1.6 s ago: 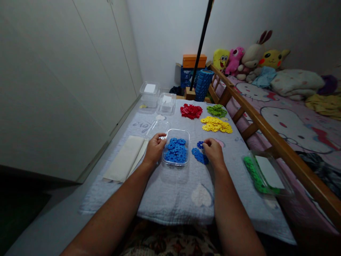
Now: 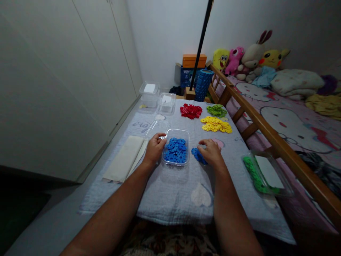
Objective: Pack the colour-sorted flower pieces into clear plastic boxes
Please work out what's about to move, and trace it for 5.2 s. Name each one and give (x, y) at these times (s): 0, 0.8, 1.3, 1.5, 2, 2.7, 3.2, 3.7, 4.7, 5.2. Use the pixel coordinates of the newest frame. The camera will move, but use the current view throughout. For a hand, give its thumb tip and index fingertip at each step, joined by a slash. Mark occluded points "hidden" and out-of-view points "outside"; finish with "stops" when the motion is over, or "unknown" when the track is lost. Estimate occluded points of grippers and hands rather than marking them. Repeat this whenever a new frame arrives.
blue flower piece: hidden hidden (203, 156) (204, 156) (196, 145) (182, 144) hidden hidden hidden hidden
blue flower piece: hidden hidden hidden hidden hidden hidden (204, 150) (203, 142) (180, 142) hidden
right hand: (199, 146)/(198, 144) (198, 146)/(197, 143) (202, 159)/(203, 152) (203, 162)/(204, 155) (198, 146)/(193, 146) (187, 145)/(184, 144) (204, 154)/(205, 151) (205, 143)/(206, 144) (183, 144)/(180, 144) (197, 138)/(194, 136)

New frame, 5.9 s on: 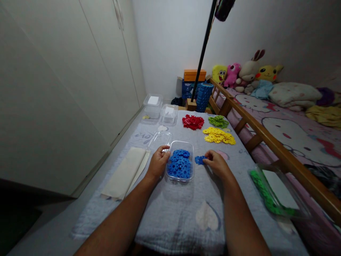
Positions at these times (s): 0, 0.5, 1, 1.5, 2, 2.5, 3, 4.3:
clear plastic box for blue pieces: (180, 162) (179, 163) (180, 163) (180, 162) (181, 162) (186, 163) (187, 163) (196, 156)
blue flower piece: (203, 158) (182, 158) (181, 162) hidden hidden hidden hidden hidden
blue flower piece: (198, 161) (198, 161) (198, 161) (198, 161) (199, 160) (191, 154) hidden hidden
left hand: (172, 152)/(170, 149) (172, 152)/(171, 149) (172, 152)/(171, 149) (173, 152)/(171, 149) (173, 152)/(171, 149) (177, 154)/(174, 150) (178, 154)/(175, 150) (165, 153)/(165, 149)
right hand: (203, 160)/(205, 158) (186, 159)/(184, 159) (188, 163)/(183, 164) (206, 157)/(203, 154) (200, 159)/(199, 158) (196, 154)/(194, 153) (193, 158)/(191, 157) (208, 148)/(209, 148)

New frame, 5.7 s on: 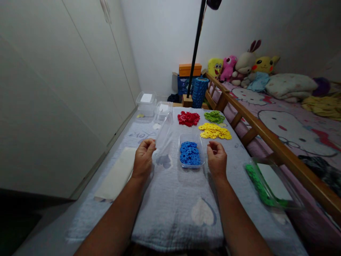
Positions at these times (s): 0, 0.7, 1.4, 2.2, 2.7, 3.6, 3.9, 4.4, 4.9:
clear plastic lid: (164, 132) (190, 135) (191, 142) (191, 149) stops
left hand: (155, 142)/(154, 144) (168, 149)/(167, 152) (182, 158)/(177, 162) (180, 156)/(176, 163) (186, 157)/(179, 164) (185, 158)/(180, 169) (185, 158)/(179, 168) (185, 159)/(179, 168) (185, 158)/(181, 173)
right hand: (208, 146)/(208, 143) (193, 153)/(200, 137) (203, 154)/(204, 141) (203, 156)/(202, 144) (203, 157)/(201, 145) (201, 155)/(201, 147) stops

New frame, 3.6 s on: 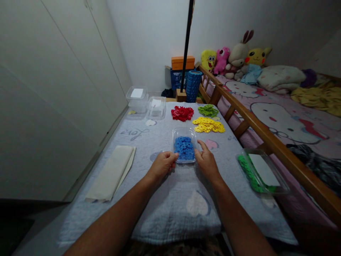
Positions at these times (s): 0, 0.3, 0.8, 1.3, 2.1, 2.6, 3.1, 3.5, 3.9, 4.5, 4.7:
left hand: (179, 153)/(174, 164) (179, 153)/(173, 164) (179, 154)/(173, 163) (178, 153)/(175, 168) (179, 153)/(174, 166) (179, 153)/(174, 167) (178, 154)/(174, 167) (179, 154)/(174, 167) (178, 152)/(178, 164) (169, 148)/(171, 155) (170, 149)/(170, 154)

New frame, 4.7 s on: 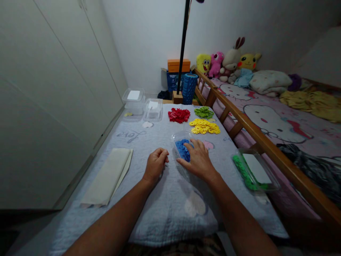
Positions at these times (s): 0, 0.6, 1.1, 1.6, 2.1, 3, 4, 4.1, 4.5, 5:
clear plastic box for blue pieces: (184, 149) (189, 150) (184, 150) (165, 142) (157, 138) stops
clear plastic lid: (184, 146) (189, 147) (185, 147) (165, 139) (157, 135) stops
pile of yellow flower pieces: (205, 127) (203, 126) (201, 127) (198, 132) (186, 143) (186, 149) (184, 149) (185, 148) (180, 149) (178, 151)
left hand: (168, 151)/(168, 156) (183, 151)/(177, 159) (175, 151)/(171, 153) (155, 142)/(152, 144) (146, 138)/(143, 141) stops
right hand: (179, 157)/(183, 145) (206, 125)/(213, 123) (203, 122)/(208, 122) (203, 131)/(204, 129) (188, 143)/(187, 141) (188, 130)/(189, 126) (188, 136)/(185, 134) (193, 135)/(192, 132) (184, 142)/(184, 137) (181, 140)/(179, 136)

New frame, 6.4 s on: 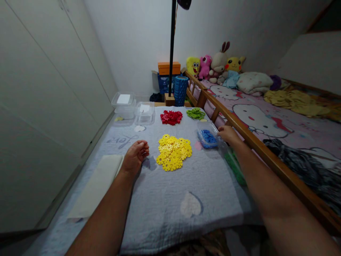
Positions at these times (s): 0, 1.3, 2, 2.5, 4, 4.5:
left hand: (145, 144)/(145, 144) (147, 145)/(147, 145) (148, 146)/(148, 145) (149, 146)/(147, 146) (152, 127)/(153, 121) (147, 127)/(149, 121)

